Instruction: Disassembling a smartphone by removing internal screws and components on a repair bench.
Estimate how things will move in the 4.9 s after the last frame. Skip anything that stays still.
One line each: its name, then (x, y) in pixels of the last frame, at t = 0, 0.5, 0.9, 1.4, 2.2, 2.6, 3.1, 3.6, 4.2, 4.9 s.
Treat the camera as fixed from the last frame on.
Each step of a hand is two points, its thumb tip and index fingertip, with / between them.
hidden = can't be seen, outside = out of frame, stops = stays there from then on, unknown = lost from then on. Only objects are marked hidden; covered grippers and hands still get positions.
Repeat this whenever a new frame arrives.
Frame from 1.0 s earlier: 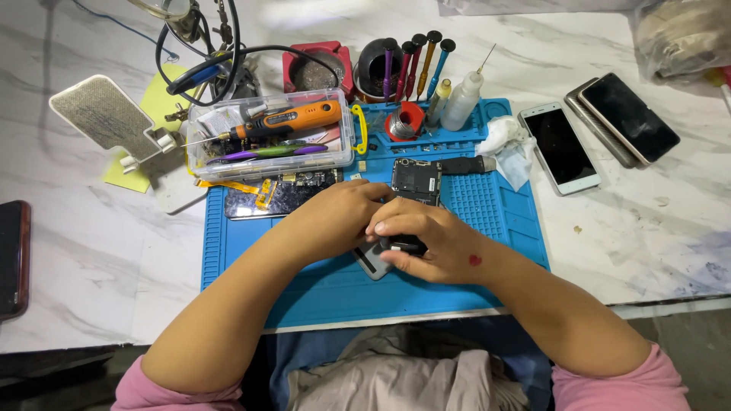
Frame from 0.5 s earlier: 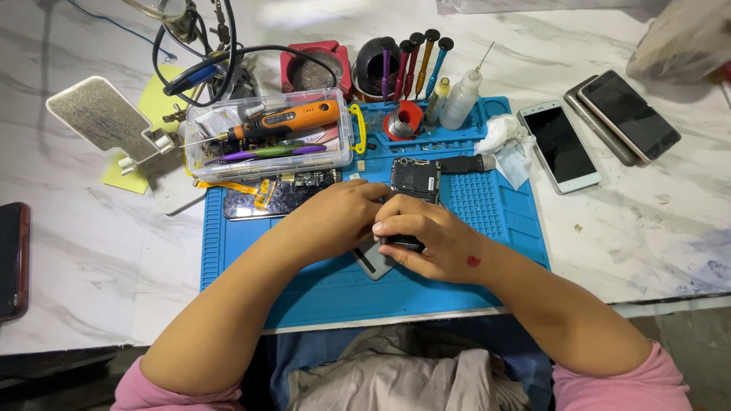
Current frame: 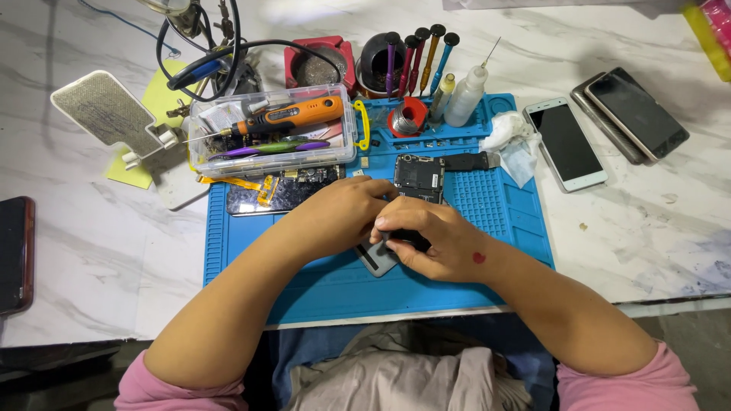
dark precision screwdriver: (385, 232) (382, 228) (383, 229) (390, 224) (414, 203) (442, 177) (428, 187) (426, 184) (422, 200) (413, 227)
left hand: (380, 226)/(384, 226) (379, 226)/(386, 222) (379, 227)/(384, 226) (379, 231)/(377, 229) (363, 213)/(368, 207) (370, 212)/(376, 201) (377, 231)/(380, 211) (379, 229)/(380, 209) (405, 234)/(403, 228) (406, 252)/(408, 241)
right hand: (385, 244)/(371, 225) (378, 237)/(368, 215) (381, 241)/(371, 217) (386, 233)/(379, 204) (407, 214)/(417, 183) (434, 178)/(427, 152) (429, 197)/(411, 173) (422, 193)/(411, 166) (419, 202)/(441, 177) (399, 243)/(416, 225)

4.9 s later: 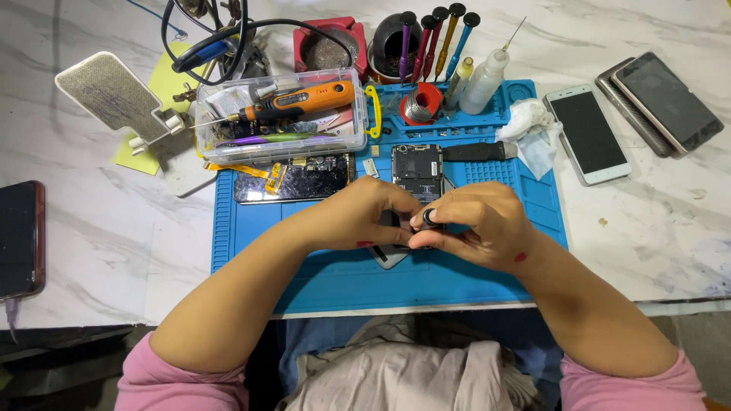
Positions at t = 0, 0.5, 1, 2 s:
left hand: (416, 245)/(419, 234) (416, 244)/(416, 235) (415, 249)/(428, 241) (417, 247)/(436, 247)
right hand: (411, 236)/(429, 218) (407, 240)/(425, 220) (412, 242)/(426, 235) (414, 234)/(423, 230)

